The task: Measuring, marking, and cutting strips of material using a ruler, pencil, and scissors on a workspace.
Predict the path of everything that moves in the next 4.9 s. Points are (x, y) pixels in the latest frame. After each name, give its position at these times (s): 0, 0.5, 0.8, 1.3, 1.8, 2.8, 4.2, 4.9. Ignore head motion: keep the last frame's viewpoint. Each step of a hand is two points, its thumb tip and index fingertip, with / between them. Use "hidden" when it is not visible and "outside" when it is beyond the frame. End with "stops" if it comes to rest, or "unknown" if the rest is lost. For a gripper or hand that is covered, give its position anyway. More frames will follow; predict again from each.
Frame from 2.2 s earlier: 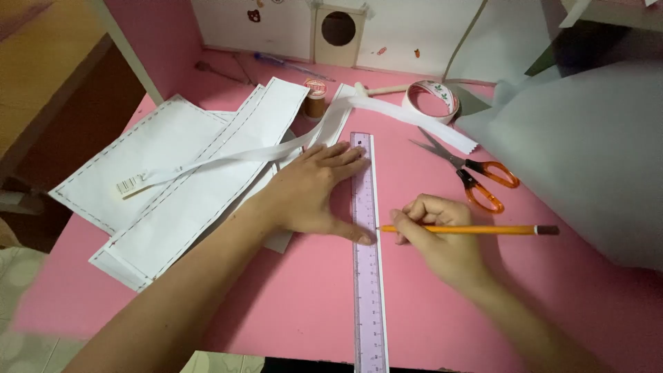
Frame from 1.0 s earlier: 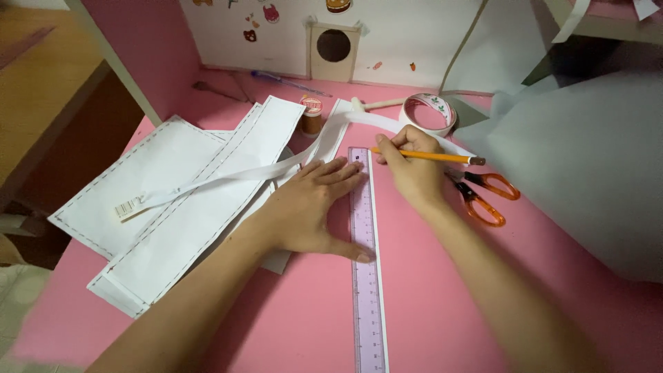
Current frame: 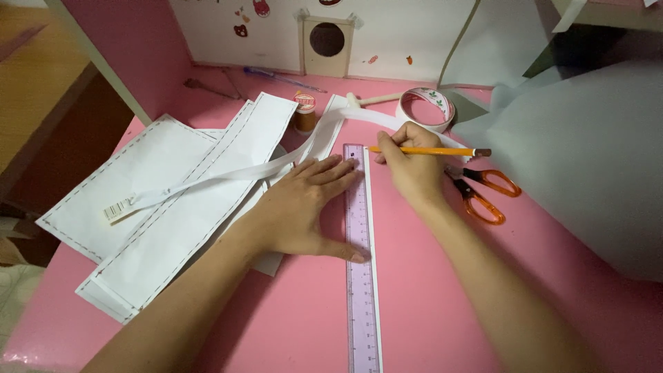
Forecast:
right hand: (376, 134)/(382, 148) (381, 132)/(385, 145) (376, 133)/(382, 147) (377, 133)/(382, 146) (375, 135)/(381, 148) (371, 140)/(377, 154) (373, 165)/(386, 186) (393, 115)/(388, 123)

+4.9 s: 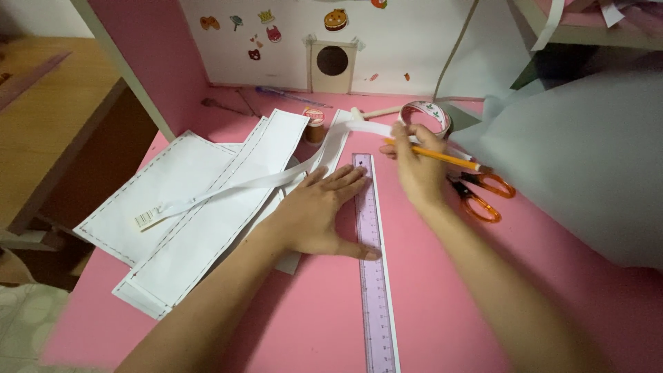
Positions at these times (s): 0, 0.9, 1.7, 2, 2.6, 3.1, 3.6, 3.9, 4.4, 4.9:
orange pencil: (437, 155) (434, 185) (443, 161) (442, 162) (440, 160) (434, 169) (439, 225) (457, 279) (436, 222) (459, 158)
clear purple ruler: (372, 264) (372, 267) (380, 243) (379, 242) (377, 244) (372, 254) (363, 269) (364, 275) (365, 279) (368, 282)
narrow white paper strip: (384, 261) (375, 215) stops
left hand: (378, 264)/(367, 181) (371, 276)/(370, 198) (370, 276)/(378, 191) (369, 275)/(379, 190) (370, 278)/(379, 190) (368, 278)/(377, 190) (365, 282)/(376, 197) (365, 280)/(375, 195) (374, 287)/(372, 198) (370, 289)/(371, 199)
right hand: (396, 126)/(392, 133) (392, 154)/(386, 146) (390, 178)/(396, 191) (390, 180)/(397, 192) (386, 181)/(395, 195) (383, 188)/(393, 200) (387, 236)/(397, 254) (394, 304)/(403, 328) (386, 258)/(395, 272) (401, 160)/(400, 171)

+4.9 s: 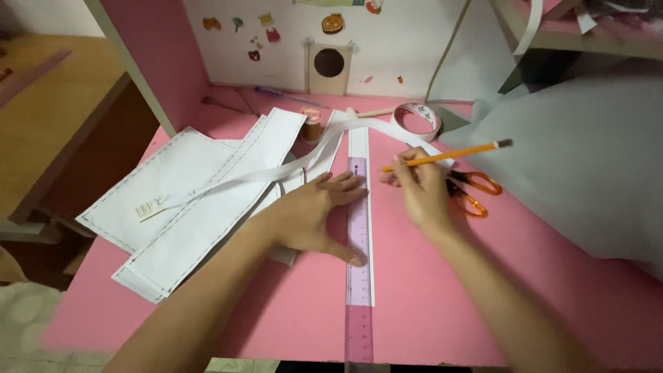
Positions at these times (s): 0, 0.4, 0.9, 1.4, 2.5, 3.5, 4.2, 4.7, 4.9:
orange pencil: (448, 155) (451, 143) (409, 176) (421, 192) stops
clear purple ruler: (358, 257) (336, 252) (284, 251) (325, 168) stops
narrow white paper strip: (369, 210) (369, 210) (361, 213) (379, 257) (396, 258) (393, 251) stops
long white zipper: (308, 161) (308, 161) (308, 161) (320, 142) (346, 212) (331, 202) (351, 146) (348, 163) (347, 166)
small yellow barcode tag: (148, 209) (148, 209) (148, 209) (148, 209) outside (354, 338) (397, 201) stops
left hand: (362, 274)/(364, 191) (352, 230)/(341, 194) (346, 237)/(355, 204) (265, 175)/(262, 155) (386, 313)/(388, 252) (367, 242)/(363, 224) (398, 207)/(409, 185) (393, 195)/(399, 202) (395, 194)/(398, 203)
right hand: (393, 156)/(392, 166) (411, 154)/(409, 170) (405, 205)/(415, 194) (389, 289)/(375, 258) (401, 275)/(394, 267) (384, 330)/(391, 277) (404, 172)/(394, 178) (406, 173)/(398, 186) (409, 172)/(402, 190)

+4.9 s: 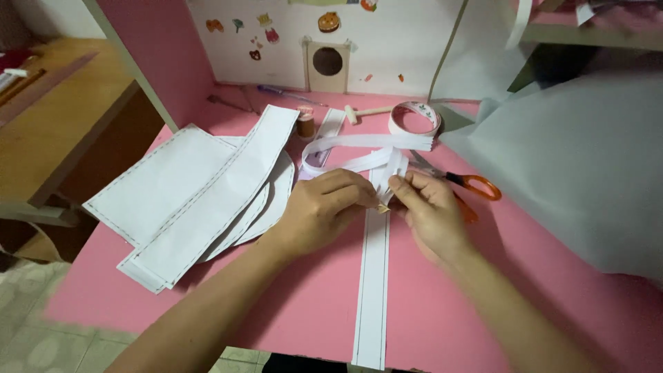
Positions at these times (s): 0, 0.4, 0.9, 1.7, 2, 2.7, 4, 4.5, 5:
long white zipper: (337, 168) (338, 168) (350, 165) (350, 162) (348, 161) (353, 159) (345, 173) (348, 171) (357, 185)
small yellow barcode tag: (382, 208) (379, 203) (381, 200) (372, 199) (364, 194) (377, 201) (370, 194) (356, 186) (320, 148)
left hand: (370, 197)/(371, 206) (372, 196)/(373, 206) (385, 201)/(389, 191) (372, 198)/(380, 197) (372, 194)/(372, 190) (368, 190)/(372, 199) (365, 197)/(365, 191) (346, 184)/(349, 181) (326, 150)/(328, 140)
right hand: (390, 175)/(384, 194) (401, 170)/(393, 185) (390, 176)/(389, 173) (389, 179)/(393, 170) (390, 176)/(394, 162) (395, 179)/(399, 164) (375, 188)/(379, 183) (371, 190)/(371, 189) (415, 161)/(406, 163)

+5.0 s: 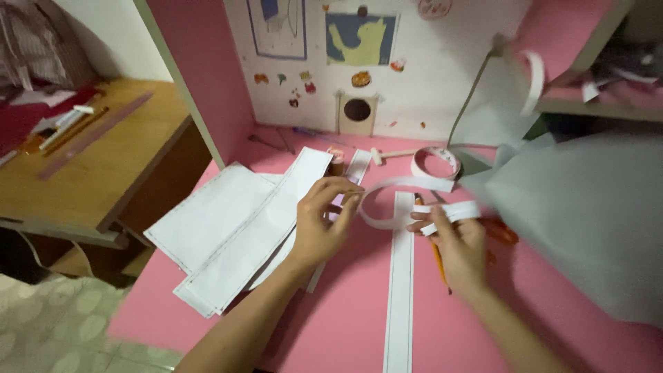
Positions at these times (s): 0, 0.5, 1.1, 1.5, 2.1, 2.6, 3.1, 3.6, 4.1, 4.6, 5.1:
long white zipper: (383, 224) (383, 223) (382, 222) (440, 187) (385, 217) (380, 216) (373, 240) (360, 242) (351, 243) (368, 231) (353, 236)
left hand: (361, 196)/(362, 188) (368, 180)/(372, 181) (641, 48)/(660, 9) (461, 184)/(457, 175) (409, 166)/(417, 148) (409, 122)/(379, 105) (371, 287)/(378, 281) (374, 312)/(383, 289) (370, 351)/(372, 317) (366, 335)/(376, 327) (350, 275)/(353, 271)
right hand: (436, 207)/(428, 207) (416, 222)/(409, 215) (417, 209)/(419, 215) (415, 234)/(424, 252) (369, 367)/outside (370, 369)/(373, 361) (395, 341)/(359, 345) (382, 345)/(353, 366) (380, 363)/(363, 360) (379, 361)/outside outside

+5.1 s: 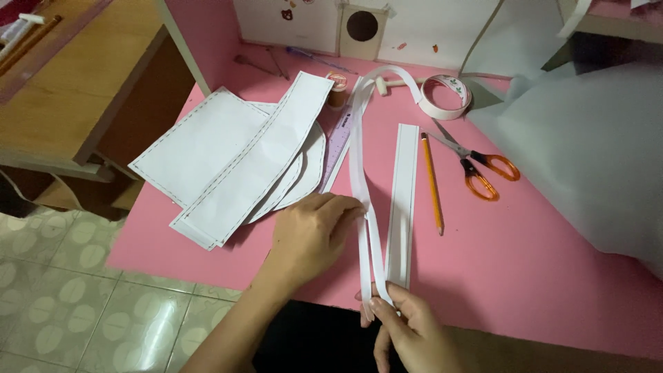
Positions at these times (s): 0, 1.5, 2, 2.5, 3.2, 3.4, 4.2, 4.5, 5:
long white zipper: (357, 171) (381, 160) (405, 167) (392, 171) (388, 182) (390, 180) (392, 187) stops
left hand: (354, 210)/(357, 207) (344, 241)/(342, 238) (380, 285)/(382, 271) (386, 305)/(378, 291) (390, 304)/(397, 291) (393, 303)/(397, 290) (404, 309)/(397, 303) stops
right hand: (373, 298)/(363, 315) (375, 165)/(387, 165) (408, 144)/(411, 136) (392, 142)/(398, 104) (385, 140)/(384, 129) (389, 140)/(386, 131) (389, 144)/(387, 134) (387, 144)/(388, 124) (408, 215)/(398, 193)

